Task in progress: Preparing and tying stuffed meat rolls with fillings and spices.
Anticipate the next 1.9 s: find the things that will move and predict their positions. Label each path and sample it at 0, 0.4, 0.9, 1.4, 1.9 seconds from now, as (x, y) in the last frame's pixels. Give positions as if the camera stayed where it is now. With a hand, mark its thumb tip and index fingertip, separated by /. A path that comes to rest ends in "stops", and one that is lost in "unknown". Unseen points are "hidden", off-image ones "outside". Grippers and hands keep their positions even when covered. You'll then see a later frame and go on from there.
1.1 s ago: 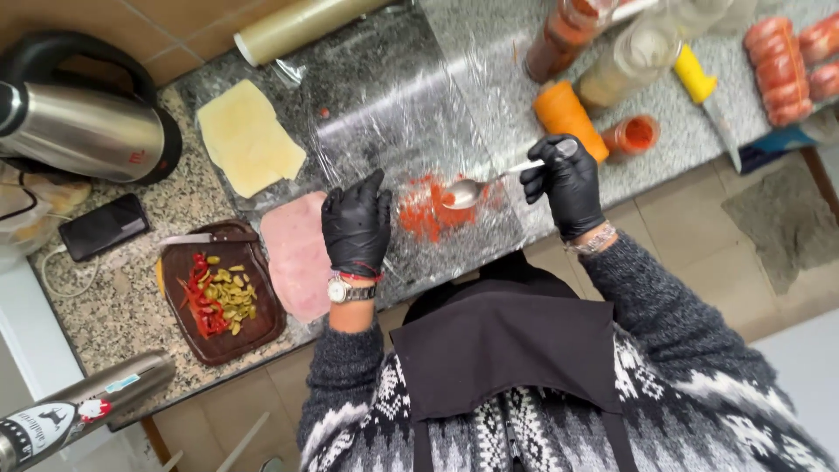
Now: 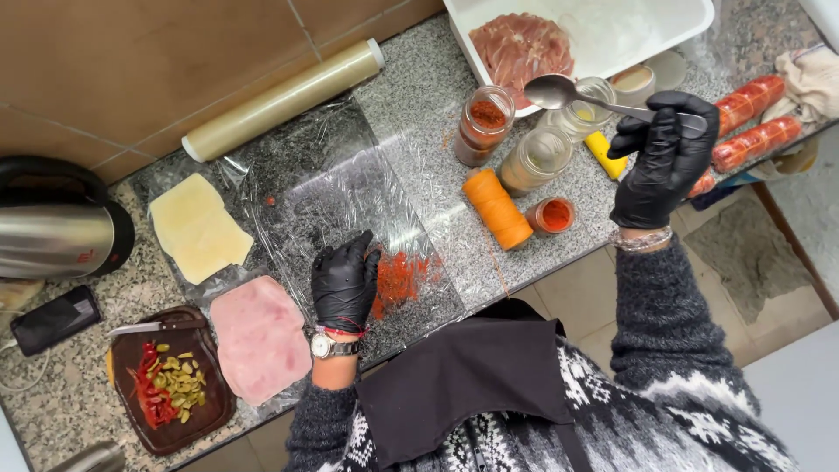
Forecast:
metal spoon: (613, 108) (508, 121) (476, 145) stops
left hand: (377, 252)/(369, 232) (377, 258)/(371, 239) (439, 137)/(439, 126) (478, 52)/(476, 42) (490, 47)/(467, 43)
right hand: (676, 105)/(665, 102) (528, 131)/(519, 116) (548, 139)/(554, 114) (553, 41)/(546, 43) (522, 38)/(530, 16)

